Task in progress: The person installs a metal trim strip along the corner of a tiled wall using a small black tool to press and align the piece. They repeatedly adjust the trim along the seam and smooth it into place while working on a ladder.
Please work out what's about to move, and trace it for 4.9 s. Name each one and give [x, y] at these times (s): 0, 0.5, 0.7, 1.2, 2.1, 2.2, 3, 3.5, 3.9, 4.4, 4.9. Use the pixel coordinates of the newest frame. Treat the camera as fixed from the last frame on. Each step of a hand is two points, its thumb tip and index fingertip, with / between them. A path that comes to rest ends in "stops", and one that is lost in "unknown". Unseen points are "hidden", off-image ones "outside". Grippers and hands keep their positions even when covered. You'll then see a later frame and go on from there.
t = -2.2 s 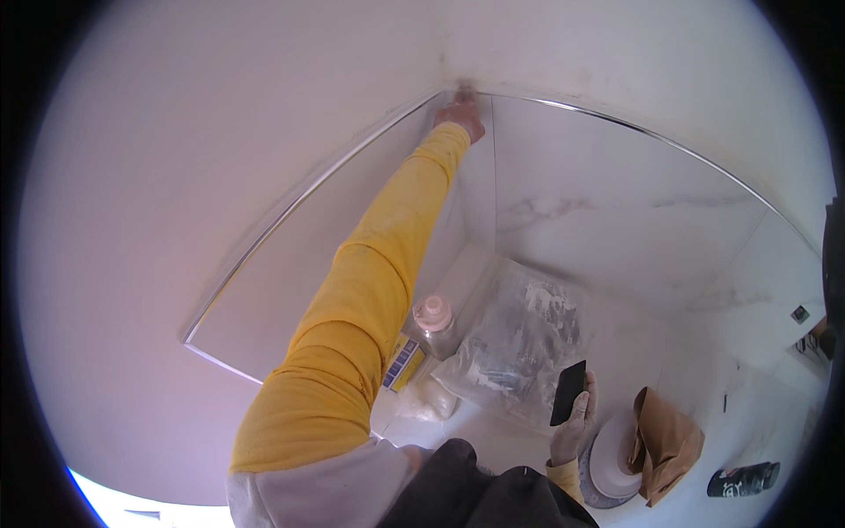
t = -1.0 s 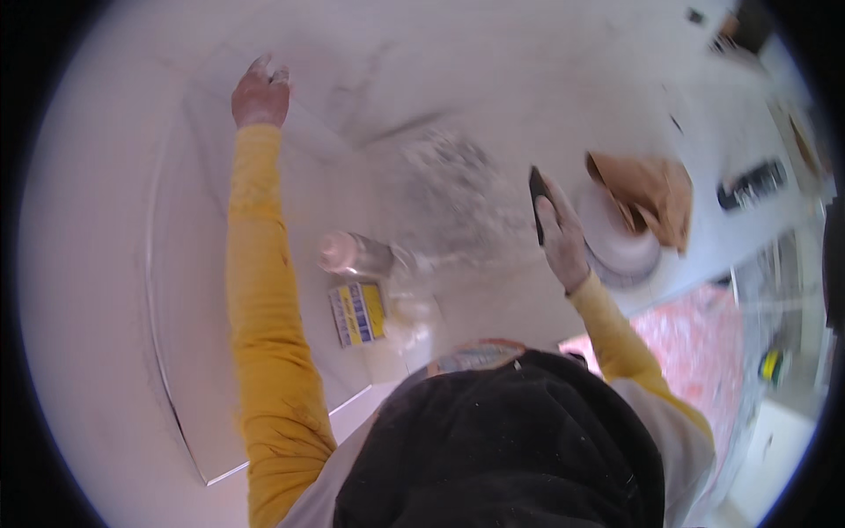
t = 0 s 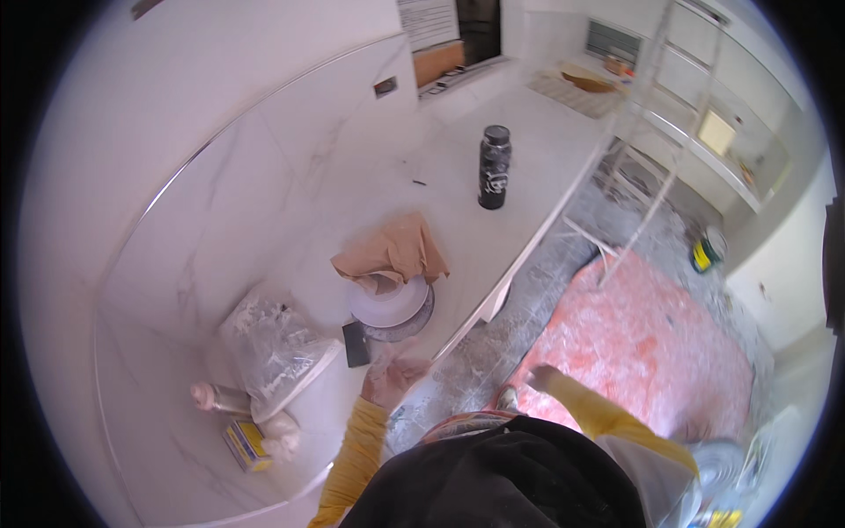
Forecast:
small black rectangular sanding pad: [357, 343] [357, 343] [357, 343] [357, 343] [357, 343] [357, 343] [347, 370] [430, 197] [518, 97] [442, 79] [378, 48]
left hand: [393, 355]/[415, 344] [511, 294]/[509, 290] [536, 258]/[530, 256] [553, 208]/[543, 203] [542, 200]/[514, 186] [545, 194]/[521, 187] [359, 394]/[343, 383] [435, 197]/[432, 197] [516, 124]/[517, 123] [482, 176]/[462, 176] unknown
right hand: [527, 383]/[528, 376] [582, 332]/[585, 321] [574, 312]/[573, 300] [615, 251]/[614, 247] [542, 161]/[538, 160] [543, 161]/[538, 160] [561, 154]/[558, 148] [509, 121]/[501, 110] [539, 99]/[513, 95] [447, 78]/[438, 71] [394, 49]/[391, 39]

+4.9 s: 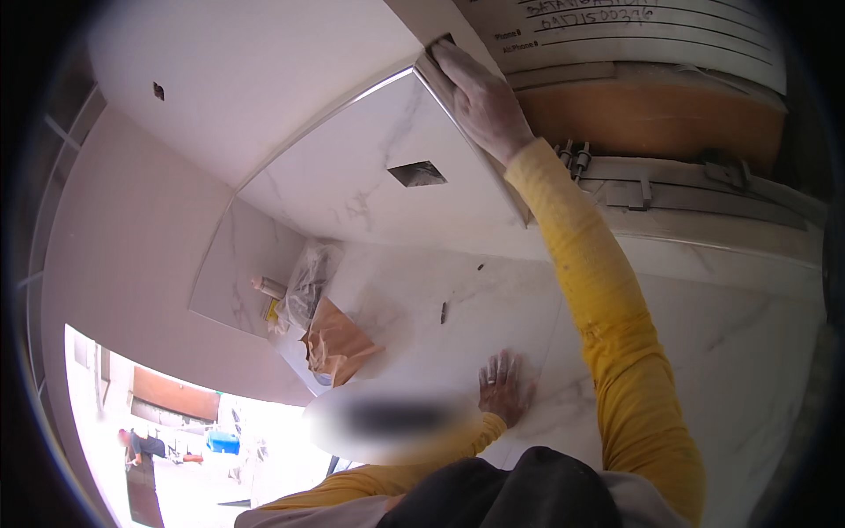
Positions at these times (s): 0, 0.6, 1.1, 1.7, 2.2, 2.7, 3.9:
small black rectangular sanding pad: [444, 59] [445, 76] [526, 52] [512, 101] [468, 88] [505, 148] [540, 176]
right hand: [454, 77]/[439, 50] [464, 90]/[441, 65] [536, 68]/[542, 44] [524, 133]/[509, 101] [486, 116]/[452, 82] [513, 167]/[491, 138] [531, 172]/[526, 137]

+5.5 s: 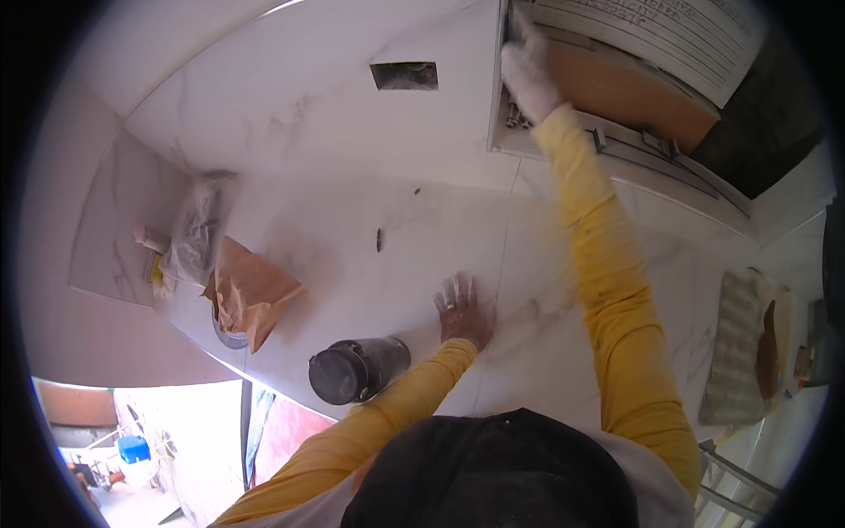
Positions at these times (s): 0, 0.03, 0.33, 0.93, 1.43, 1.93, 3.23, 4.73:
small black rectangular sanding pad: [512, 26] [521, 16] [520, 175] [592, 217] [545, 203] [553, 317] [553, 317] hidden
right hand: [514, 67]/[512, 38] [508, 45]/[503, 18] [539, 181]/[532, 143] [599, 212]/[602, 212] [554, 207]/[556, 189] [555, 357]/[566, 342] outside unknown

